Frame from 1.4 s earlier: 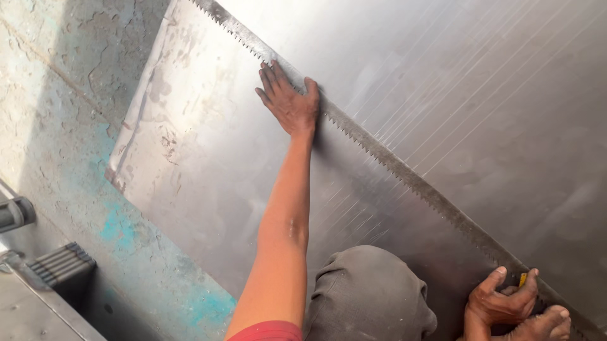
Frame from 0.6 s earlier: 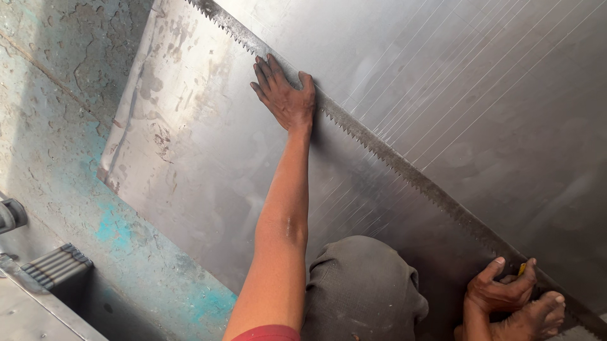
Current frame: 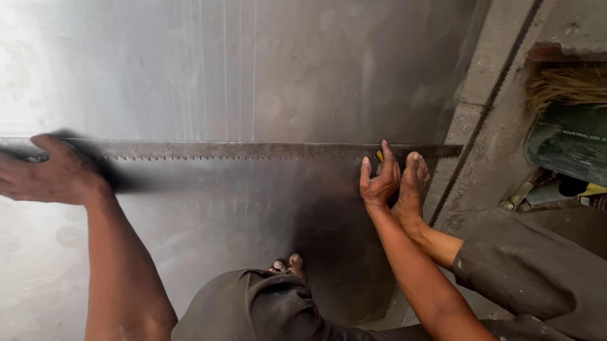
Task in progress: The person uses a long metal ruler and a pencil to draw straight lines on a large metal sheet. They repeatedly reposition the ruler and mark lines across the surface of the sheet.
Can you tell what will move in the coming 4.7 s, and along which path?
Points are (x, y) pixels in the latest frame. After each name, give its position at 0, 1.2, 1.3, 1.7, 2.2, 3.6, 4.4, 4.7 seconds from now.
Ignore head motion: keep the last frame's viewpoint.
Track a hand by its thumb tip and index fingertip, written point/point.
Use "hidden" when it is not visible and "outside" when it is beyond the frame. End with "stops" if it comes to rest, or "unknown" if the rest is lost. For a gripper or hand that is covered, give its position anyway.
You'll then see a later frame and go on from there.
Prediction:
long toothed metal saw blade (ruler): (175, 150) (147, 143) (140, 143) (88, 151) (69, 149) (161, 145) (163, 163) (163, 163)
yellow pencil: (379, 156) (236, 57) (147, 46) outside hidden hidden (367, 173) (365, 173)
left hand: (39, 142)/outside (45, 126)/outside (45, 127)/outside (28, 127)/outside (27, 125)/outside (20, 128)/outside (26, 140)/outside (35, 141)/outside
right hand: (366, 159)/(385, 141) (240, 67)/(234, 51) (162, 61)/(152, 49) outside outside (475, 139)/(460, 125) (353, 170)/(372, 155) (353, 170)/(370, 156)

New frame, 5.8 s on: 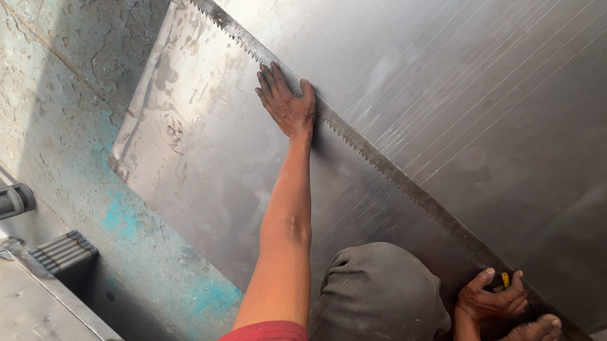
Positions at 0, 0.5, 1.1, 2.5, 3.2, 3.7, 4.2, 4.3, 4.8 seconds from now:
long toothed metal saw blade (ruler): (360, 145) (351, 150) (351, 150) (319, 106) (347, 132) (346, 146) (338, 147) (337, 147) (343, 148)
yellow pencil: (505, 279) (493, 287) (495, 288) hidden hidden hidden (524, 290) (492, 290) (491, 294)
left hand: (303, 83)/(270, 64) (288, 75)/(256, 57) (286, 80)/(256, 61) (297, 75)/(274, 55) (298, 82)/(273, 61) (281, 75)/(262, 58) unknown
right hand: (491, 272)/(514, 275) (482, 275)/(513, 278) (483, 276)/(513, 279) outside (418, 167)/(396, 145) (562, 319)/(523, 281) (522, 296)/(550, 288) (483, 283)/(519, 280) (480, 280)/(503, 284)

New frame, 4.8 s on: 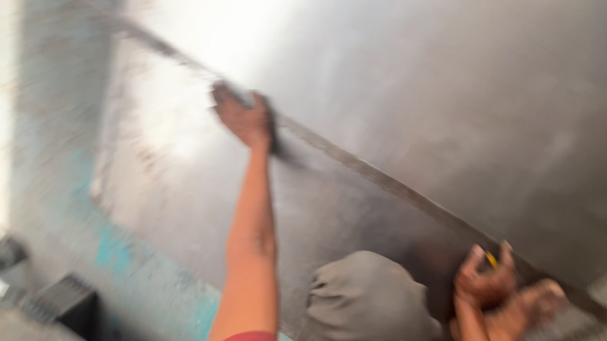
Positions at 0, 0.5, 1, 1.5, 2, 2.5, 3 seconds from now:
long toothed metal saw blade (ruler): (318, 143) (324, 146) (324, 151) (323, 151) (324, 148) (306, 134) (285, 121)
yellow pencil: (491, 260) (494, 261) (490, 270) (493, 270) (521, 245) (244, 34) (148, 7)
left hand: (256, 92)/(217, 84) (255, 92)/(218, 80) (247, 93)/(232, 98) (244, 95)/(231, 98) (257, 95)/(221, 84) (263, 93)/(226, 80) (261, 90)/(229, 77)
right hand: (478, 248)/(502, 247) (479, 249)/(505, 249) (478, 258)/(509, 254) (480, 258)/(510, 255) (501, 227)/(529, 224) (257, 33)/(245, 30) (155, 9)/outside

